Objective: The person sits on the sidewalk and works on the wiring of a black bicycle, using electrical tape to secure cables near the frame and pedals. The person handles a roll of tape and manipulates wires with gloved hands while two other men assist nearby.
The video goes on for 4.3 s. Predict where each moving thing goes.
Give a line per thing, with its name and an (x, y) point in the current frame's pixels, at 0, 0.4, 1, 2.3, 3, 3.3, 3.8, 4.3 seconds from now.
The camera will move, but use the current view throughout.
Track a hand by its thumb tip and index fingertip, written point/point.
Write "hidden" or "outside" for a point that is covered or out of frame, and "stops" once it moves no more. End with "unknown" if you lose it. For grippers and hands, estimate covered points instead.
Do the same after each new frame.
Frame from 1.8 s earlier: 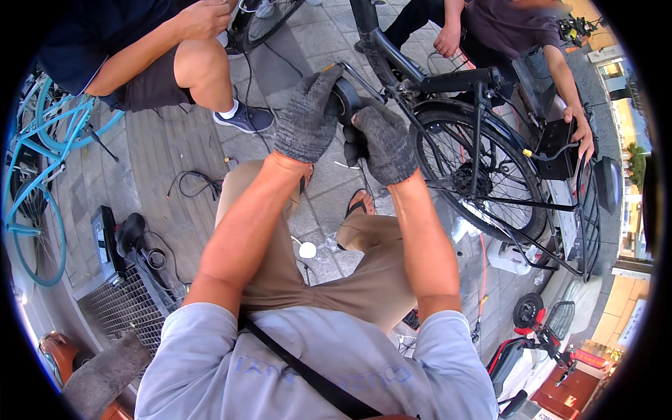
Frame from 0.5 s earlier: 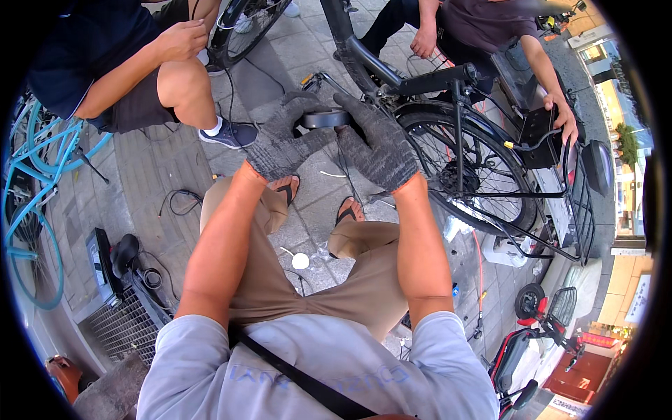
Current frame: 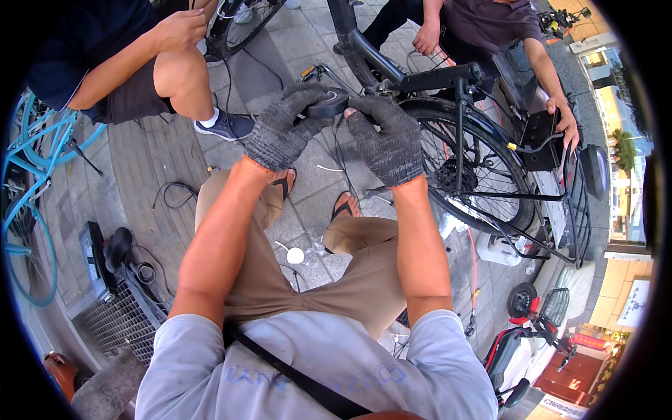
black electrical tape roll: (327, 104) (325, 109) (325, 108) (327, 108) (323, 102) (322, 107) (328, 108) (312, 107)
thin black cable: (339, 150) (336, 152) (339, 152) (341, 153) (336, 149) (338, 157) (336, 154) (324, 149)
left hand: (323, 125)/(323, 95) (325, 130)/(325, 99) (326, 124)/(324, 97) (323, 125)/(324, 96) (321, 122)/(318, 92) (319, 126)/(319, 97) (323, 125)/(324, 96) (311, 122)/(304, 93)
right hand: (352, 115)/(356, 102) (350, 118)/(353, 108) (352, 117)/(354, 107) (353, 112)/(355, 104) (345, 110)/(348, 100) (344, 116)/(347, 108) (353, 115)/(358, 104) (334, 107)/(337, 99)

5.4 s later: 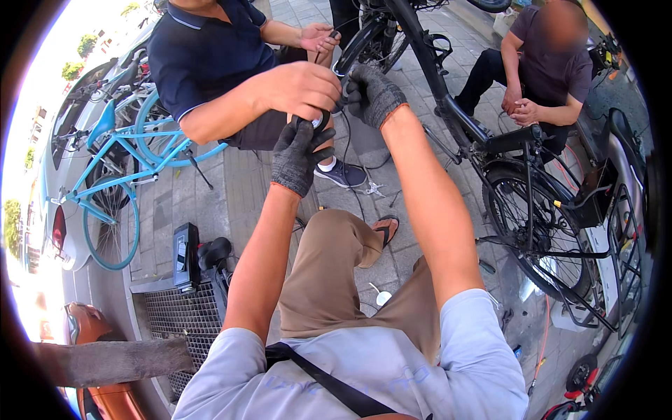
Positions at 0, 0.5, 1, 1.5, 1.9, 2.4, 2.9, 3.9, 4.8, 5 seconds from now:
black electrical tape roll: (318, 119) hidden hidden hidden hidden hidden hidden hidden hidden (301, 21)
thin black cable: hidden hidden (426, 197) (435, 158) (432, 173) (431, 185) stops
left hand: (311, 126)/(314, 117) (302, 110)/(308, 101) (397, 124)/(399, 126) (428, 124)/(427, 124) (434, 121)/(434, 122) stops
right hand: (353, 73)/(356, 79) (366, 48)/(366, 55) (447, 149)/(444, 151) (448, 151)/(438, 150) (442, 148)/(431, 141) (439, 149)/(432, 144) (441, 148)/(434, 145) (440, 147)/(434, 147) (439, 147)/(432, 150) (439, 148)/(430, 144)

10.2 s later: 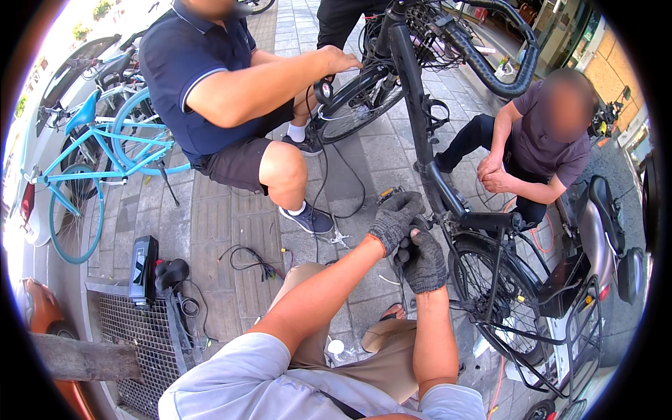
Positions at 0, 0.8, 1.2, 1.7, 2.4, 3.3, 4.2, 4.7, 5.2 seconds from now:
thin black cable: (400, 272) (400, 273) (400, 273) (399, 273) (401, 272) (395, 273) (399, 287) stops
left hand: (417, 202)/(420, 200) (417, 202)/(419, 200) (417, 203)/(418, 200) (416, 202)/(418, 199) (414, 203)/(412, 196) (410, 241)/(408, 228) (418, 259)/(417, 248) (416, 261)/(415, 251) (409, 256)/(409, 251)
right hand: (416, 232)/(410, 221) (415, 232)/(409, 223) (414, 231)/(408, 223) (415, 231)/(408, 225) (417, 225)/(410, 224) (351, 87)/(341, 72) (364, 127)/(357, 113) (363, 97)/(351, 73) (346, 75)/(340, 67)

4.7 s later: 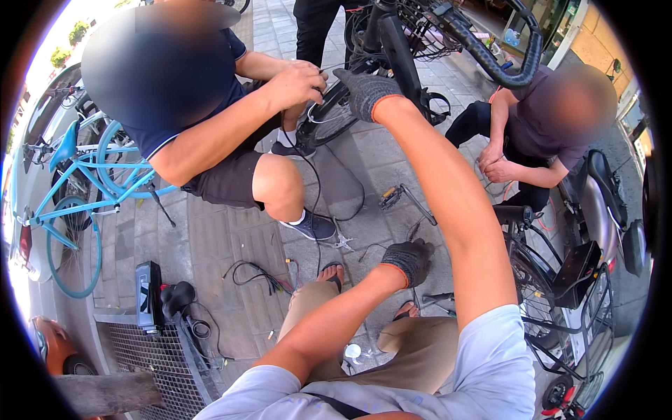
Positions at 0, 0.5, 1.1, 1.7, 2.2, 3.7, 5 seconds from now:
left hand: (427, 263)/(424, 253) (418, 259)/(417, 253) (420, 255)/(418, 250) (423, 257)/(419, 250) (419, 261)/(418, 251) (407, 281)/(408, 271) (407, 281)/(410, 271)
right hand: (353, 97)/(339, 73) (332, 76)/(324, 67) (325, 87)/(323, 82) (335, 78)/(334, 73) (361, 167)/(360, 155) (397, 245)/(396, 238) (394, 246)/(393, 239)

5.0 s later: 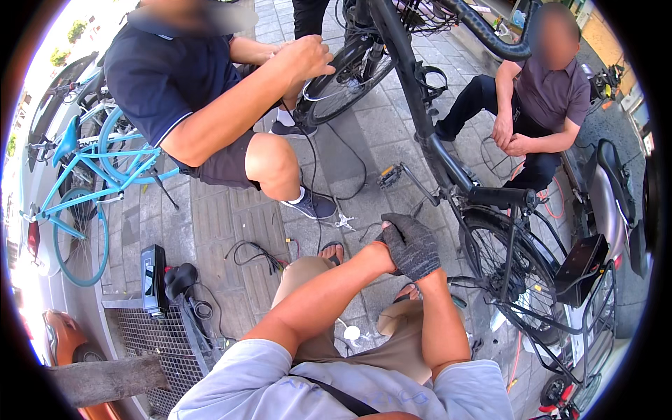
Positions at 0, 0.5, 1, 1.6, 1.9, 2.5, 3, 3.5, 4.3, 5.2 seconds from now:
black electrical tape roll: hidden hidden hidden hidden hidden (359, 132) (359, 132) (351, 267) (431, 354) (441, 367)
thin black cable: hidden hidden hidden hidden hidden (416, 276) (410, 271) (408, 254) (406, 227) (406, 227)
left hand: (405, 263)/(409, 253) (405, 264)/(410, 253) (406, 263)/(411, 253) (407, 263)/(413, 252) (407, 263)/(413, 253) (409, 264)/(415, 251) (408, 250)/(413, 237) (399, 260)/(404, 247) (384, 249)/(390, 235) (403, 275)/(408, 262)
right hand: (389, 226)/(388, 218) (387, 227)/(387, 219) (386, 228)/(386, 219) (386, 230)/(386, 221) (387, 230)/(386, 221) (419, 204)/(423, 196) (360, 158)/(356, 133) (349, 277)/(337, 232) (433, 344)/(431, 340) (462, 273)/(465, 265)

